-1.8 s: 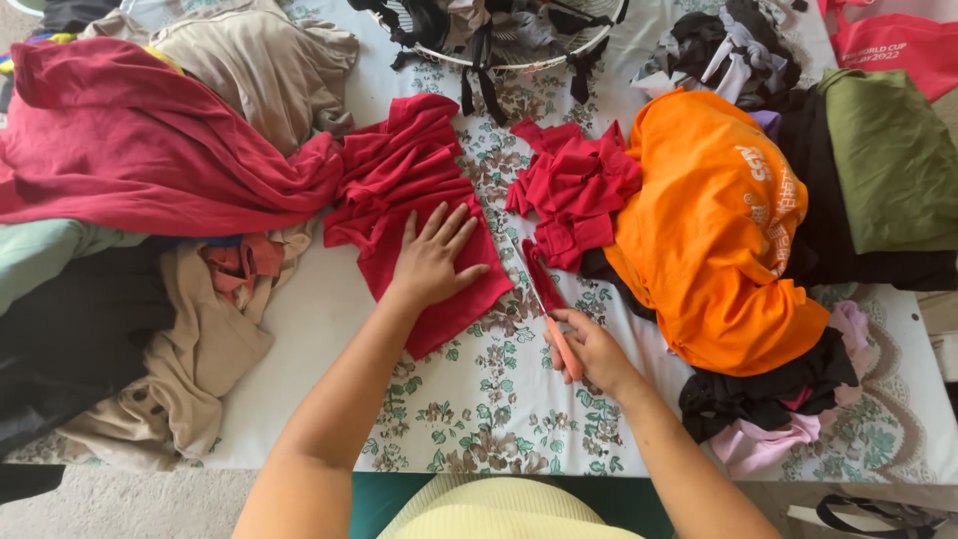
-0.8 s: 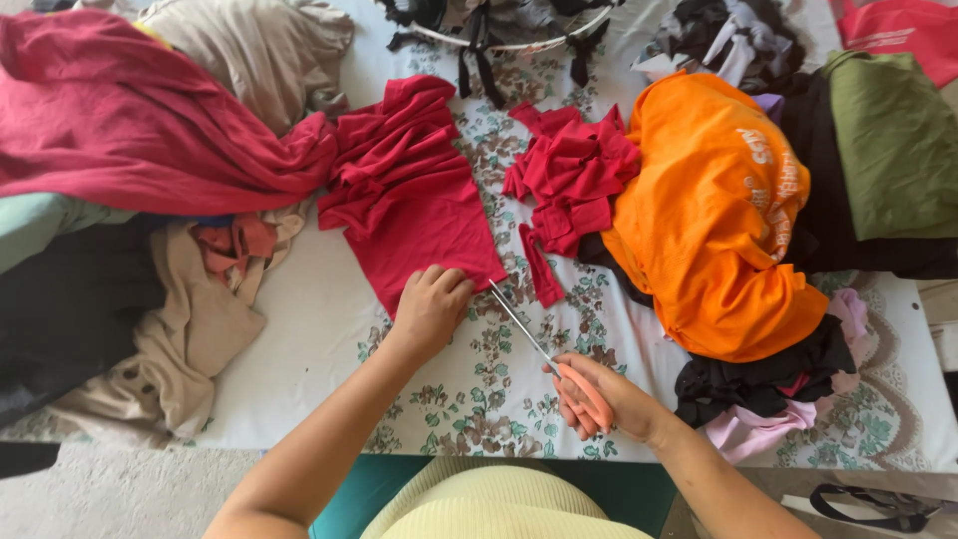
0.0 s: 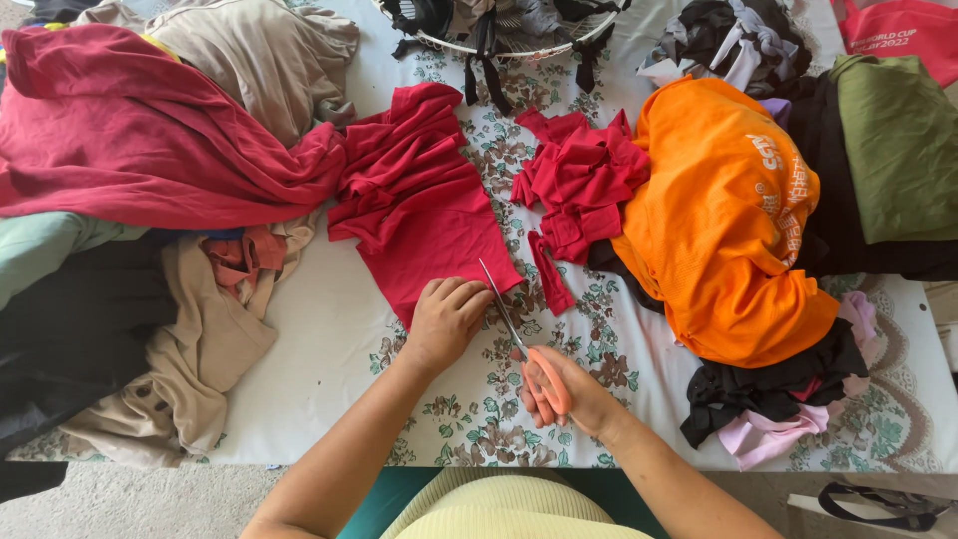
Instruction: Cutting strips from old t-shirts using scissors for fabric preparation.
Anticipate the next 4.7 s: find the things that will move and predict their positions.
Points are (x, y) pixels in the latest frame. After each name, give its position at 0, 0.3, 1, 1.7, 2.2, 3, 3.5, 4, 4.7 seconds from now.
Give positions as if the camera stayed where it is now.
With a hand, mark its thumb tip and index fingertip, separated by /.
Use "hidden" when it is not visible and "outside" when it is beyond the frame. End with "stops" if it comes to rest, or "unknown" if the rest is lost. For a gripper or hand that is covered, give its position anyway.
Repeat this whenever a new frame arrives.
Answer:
orange-handled scissors: (527, 352) (527, 351) (523, 344) (518, 342) (513, 334) (520, 320) (539, 337) (531, 342) (524, 331)
red t-shirt piece: (424, 210) (424, 210) (423, 209) (422, 208) (421, 209) (423, 209) (429, 218) (428, 227) (427, 232)
left hand: (488, 303)/(493, 295) (492, 302)/(494, 295) (493, 298)/(495, 296) (489, 297)/(493, 294) (486, 296)/(493, 294) (494, 308)/(496, 304) (505, 379)/(524, 332) (515, 380)/(532, 339) (512, 372)/(513, 367)
right hand: (531, 361)/(516, 369) (527, 362)/(516, 364) (523, 356)/(516, 364) (516, 349)/(512, 366) (508, 340)/(503, 350) (513, 323)/(511, 340) (534, 343)/(538, 357) (526, 359)/(527, 353) (516, 346)/(525, 333)

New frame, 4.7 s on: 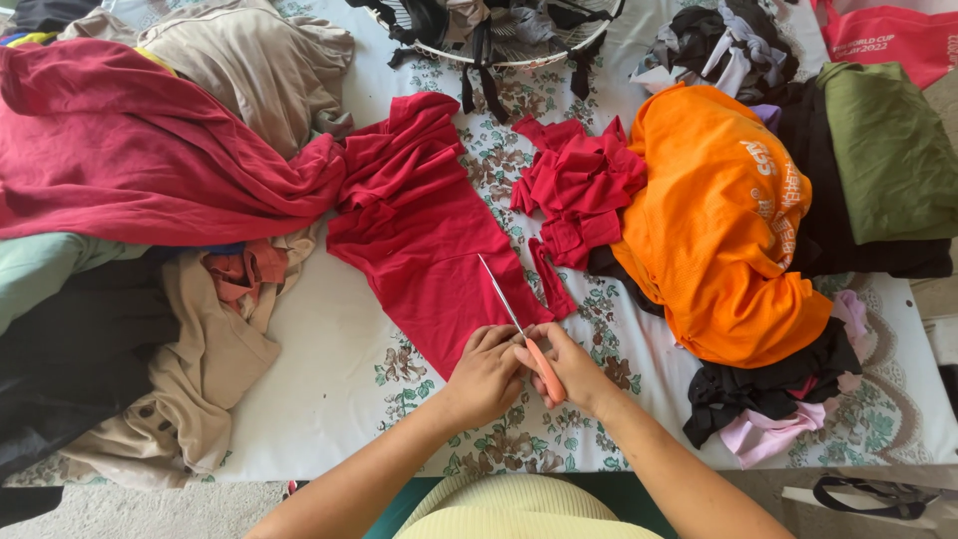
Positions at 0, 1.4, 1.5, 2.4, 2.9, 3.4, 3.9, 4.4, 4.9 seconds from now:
red t-shirt piece: (428, 240) (436, 265) (436, 265) (439, 268) (438, 269) (439, 278) stops
left hand: (516, 377)/(517, 372) (527, 393)/(534, 351) (528, 395)/(533, 352) (525, 392)/(531, 339) (524, 392)/(529, 340) (538, 413)/(539, 357) (526, 381)/(530, 336) (525, 378)/(528, 338) (515, 361)/(522, 317)
right hand: (518, 351)/(527, 338) (528, 347)/(532, 341) (530, 347)/(534, 342) (522, 341)/(523, 333) (518, 334)/(518, 331) (525, 340)/(526, 340) (520, 341)/(522, 338) (518, 326)/(519, 325) (525, 324)/(529, 328)

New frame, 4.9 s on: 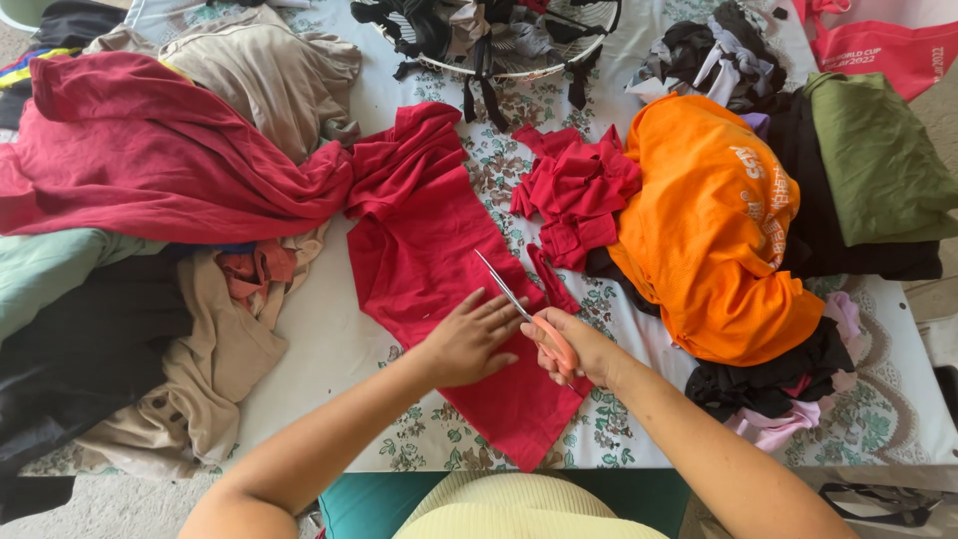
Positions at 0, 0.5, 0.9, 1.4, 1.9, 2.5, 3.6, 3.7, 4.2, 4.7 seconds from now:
red t-shirt piece: (445, 280) (452, 287) (453, 289) (454, 288) (455, 289) (460, 293) stops
left hand: (516, 360)/(522, 317) (518, 360)/(532, 324) (522, 367)/(529, 336) (525, 368)/(531, 333) (510, 345)/(517, 309) (524, 363)/(526, 329) (475, 234)/(460, 205) (476, 234)/(461, 203) (511, 367)/(529, 332) (520, 375)/(535, 333)

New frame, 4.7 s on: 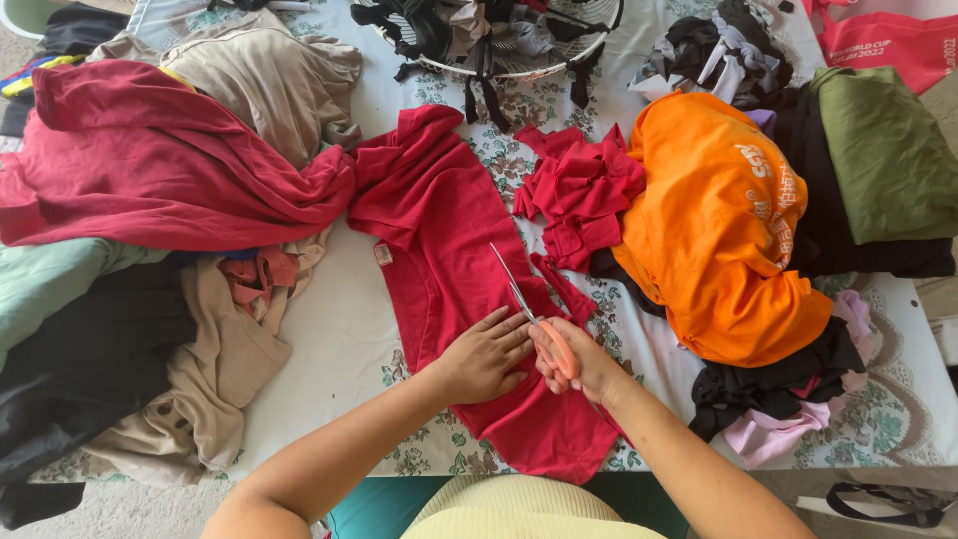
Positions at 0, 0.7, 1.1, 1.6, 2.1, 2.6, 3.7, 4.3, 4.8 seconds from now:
orange-handled scissors: (534, 320) (536, 320) (531, 319) (530, 314) (528, 302) (535, 321) (547, 348) (542, 327) (539, 320)
left hand: (523, 376)/(538, 335) (520, 369)/(532, 325) (518, 365)/(529, 318) (519, 374)/(533, 328) (525, 378)/(534, 330) (497, 316)/(505, 305) (475, 199)/(463, 168) (526, 369)/(533, 314) (528, 380)/(537, 328)
right hand: (532, 328)/(530, 335) (529, 324)/(535, 335) (529, 324)/(531, 332) (529, 318)/(527, 328) (527, 301)/(527, 319) (532, 327)/(529, 329) (539, 355)/(537, 345) (538, 335)/(537, 335) (535, 327)/(534, 328)

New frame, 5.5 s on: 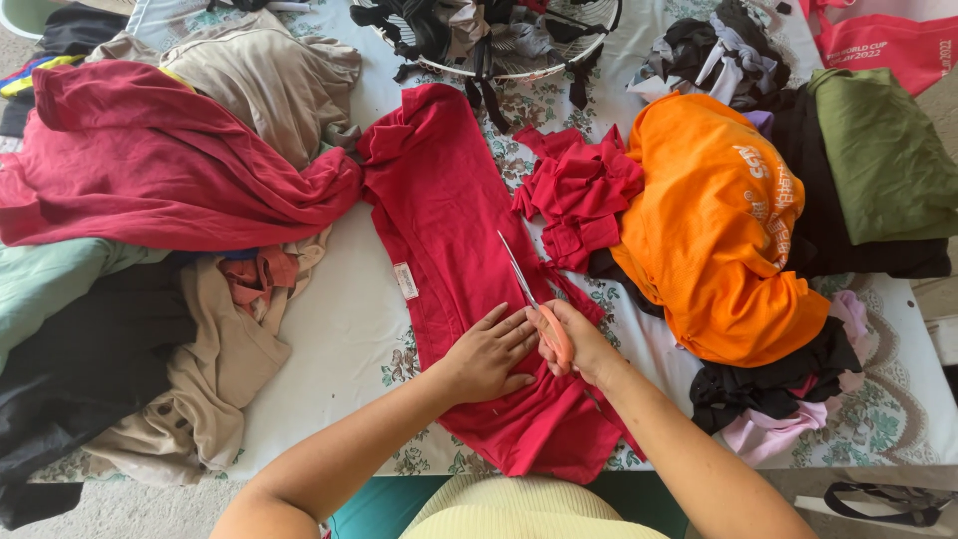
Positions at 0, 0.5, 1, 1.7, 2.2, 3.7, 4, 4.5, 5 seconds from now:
red t-shirt piece: (476, 290) (476, 292) (479, 299) (479, 302) (481, 304) (484, 313) (487, 312) (483, 317) (486, 323)
left hand: (531, 383)/(539, 330) (519, 346)/(527, 298) (527, 371)/(534, 327) (524, 359)/(530, 308) (520, 364)/(534, 313) (523, 377)/(537, 327) (524, 381)/(539, 333) (517, 357)/(523, 305) (523, 374)/(531, 320)

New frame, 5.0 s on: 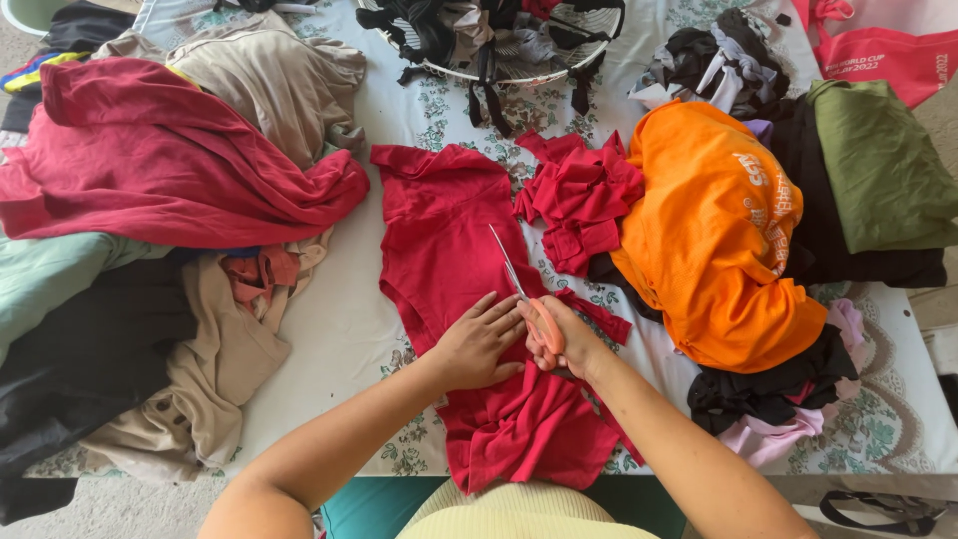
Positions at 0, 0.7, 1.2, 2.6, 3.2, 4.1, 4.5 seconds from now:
orange-handled scissors: (527, 299) (525, 305) (523, 304) (534, 327) (533, 330) (539, 325) (537, 319)
left hand: (520, 371)/(528, 318) (518, 366)/(523, 320) (513, 351)/(520, 312) (468, 196)/(481, 181) (488, 183)/(459, 171) (496, 207)/(502, 166) (517, 336)/(526, 314)
right hand: (521, 303)/(526, 314) (518, 311)/(525, 322) (517, 308)/(521, 320) (527, 331)/(529, 338) (529, 340)/(527, 338) (532, 332)/(531, 331) (534, 326)/(530, 327)

